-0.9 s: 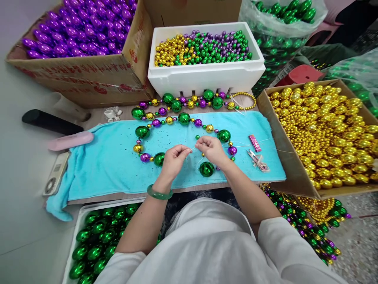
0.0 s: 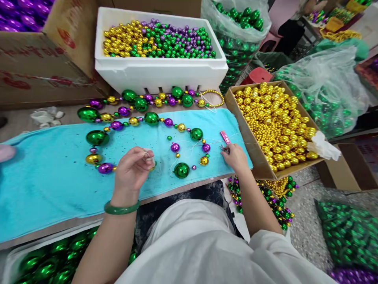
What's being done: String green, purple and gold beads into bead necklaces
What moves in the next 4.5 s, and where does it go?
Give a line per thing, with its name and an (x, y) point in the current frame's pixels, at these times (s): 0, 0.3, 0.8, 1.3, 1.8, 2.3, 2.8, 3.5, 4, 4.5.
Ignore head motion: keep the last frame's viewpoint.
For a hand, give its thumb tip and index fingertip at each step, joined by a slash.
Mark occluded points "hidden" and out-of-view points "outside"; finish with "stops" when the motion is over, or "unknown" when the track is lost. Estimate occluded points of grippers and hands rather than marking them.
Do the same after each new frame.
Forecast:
metal nail clippers with loop: (225, 149) (218, 146) (225, 147) (218, 142) (229, 155) (224, 147) (226, 147) (169, 164) (163, 163) (162, 161)
left hand: (147, 154)/(146, 157) (152, 151)/(153, 152) (153, 154)/(155, 154) (151, 155)/(153, 155) (155, 154)/(155, 153) (153, 154)/(154, 153) (157, 156)/(156, 155) (151, 159)/(155, 159) (155, 161)/(159, 160) (157, 159)/(160, 160)
right hand: (224, 152)/(226, 150) (216, 144)/(216, 145) (223, 147)/(226, 146) (214, 141)/(214, 141) (196, 143)/(195, 140) (225, 145)/(225, 145) (229, 150)/(226, 150) (167, 164)/(164, 162) (161, 164)/(160, 162) (161, 163)/(162, 161)

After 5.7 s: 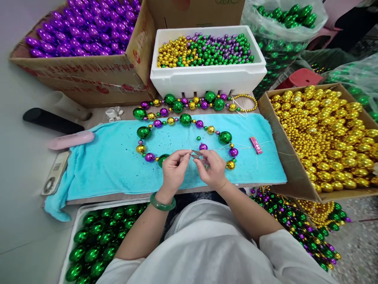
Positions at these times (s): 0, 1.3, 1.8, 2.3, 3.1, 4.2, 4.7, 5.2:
metal nail clippers with loop: (198, 156) (249, 162) stops
pink lighter: (256, 145) (258, 138) (206, 149) (199, 151) (200, 150) (199, 155) (198, 156) (238, 130)
left hand: (192, 154)/(192, 153) (188, 153)/(189, 150) (188, 154)/(191, 154) (189, 156)/(192, 157) (185, 155)/(189, 152) (187, 157)/(182, 154) (190, 159)/(186, 157) (189, 158)/(184, 154)
right hand: (195, 159)/(196, 154) (252, 141)/(254, 140) (206, 149)/(203, 147) (195, 143)/(199, 158) (199, 144)/(199, 160) (200, 144)/(195, 159) (197, 145)/(196, 160) (235, 130)/(232, 134)

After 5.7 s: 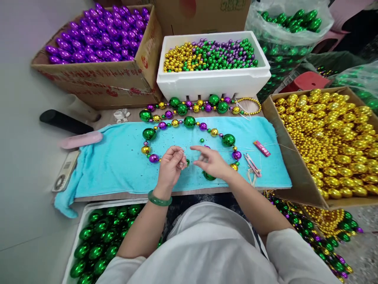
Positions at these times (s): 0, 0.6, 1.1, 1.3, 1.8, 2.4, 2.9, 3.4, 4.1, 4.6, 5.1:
left hand: (184, 151)/(181, 151) (188, 158)/(191, 159) (183, 154)/(186, 155) (183, 153)/(187, 155) (190, 156)/(194, 157) (194, 157)/(197, 155) (197, 154)/(197, 157) (200, 155)/(203, 157) (150, 144)/(149, 144) (168, 167)/(166, 171) (182, 157)/(181, 158)
right hand: (195, 161)/(190, 150) (216, 139)/(218, 141) (216, 141)/(216, 143) (214, 139)/(216, 142) (202, 134)/(209, 137) (211, 124)/(218, 134) (212, 122)/(218, 134) (212, 121)/(219, 133) (232, 140)/(237, 141) (294, 151)/(295, 152) (268, 160)/(272, 164)

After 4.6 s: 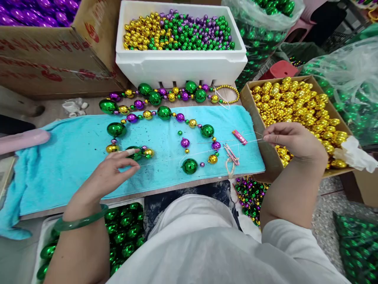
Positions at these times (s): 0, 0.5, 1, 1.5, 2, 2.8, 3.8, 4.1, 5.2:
left hand: (139, 166)/(138, 170) (155, 153)/(156, 154) (157, 155)/(160, 158) (154, 157)/(157, 160) (155, 157)/(157, 160) (177, 137)/(179, 136) (180, 150)/(179, 143) (139, 140)/(142, 137) (190, 145)/(191, 148)
right hand: (265, 138)/(265, 140) (244, 149)/(247, 152) (245, 153)/(249, 156) (246, 153)/(250, 156) (243, 154)/(249, 157) (201, 140)/(199, 141) (184, 147)/(185, 138) (201, 141)/(200, 140) (181, 132)/(183, 132)

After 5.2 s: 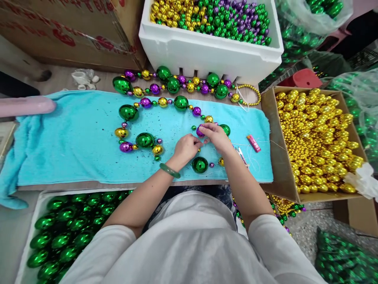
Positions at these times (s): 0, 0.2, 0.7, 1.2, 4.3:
green, purple and gold bead strand: (181, 103) (181, 103) (180, 104) (181, 107) (131, 109)
left hand: (202, 143)/(202, 145) (198, 143)/(200, 145) (194, 134)/(195, 136) (218, 155)/(215, 148) (141, 151)/(144, 151)
right hand: (197, 128)/(199, 128) (200, 126)/(201, 125) (193, 143)/(192, 141) (215, 137)/(218, 139) unknown

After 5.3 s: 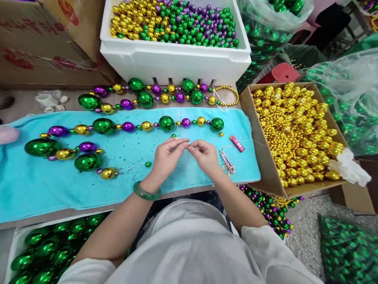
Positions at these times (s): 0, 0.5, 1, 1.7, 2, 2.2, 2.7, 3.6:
green, purple and gold bead strand: (104, 126) (114, 127) (117, 127) (108, 128) (104, 129) (98, 129) (94, 128) (92, 127)
long thin beading needle: hidden hidden hidden hidden (232, 140) (236, 138) (175, 158) (158, 152)
left hand: (186, 143)/(190, 141) (184, 144)/(186, 144) (140, 128)/(140, 129) (138, 124)/(139, 123) (167, 137)/(168, 136) (180, 143)/(180, 143) (174, 151)/(175, 151) (154, 143)/(156, 144)
right hand: (188, 146)/(189, 150) (182, 153)/(181, 156) (221, 144)/(216, 144) (225, 142)/(224, 143) (228, 136)/(230, 134) (220, 139)/(222, 139) (180, 167)/(173, 167) (178, 149)/(180, 148)

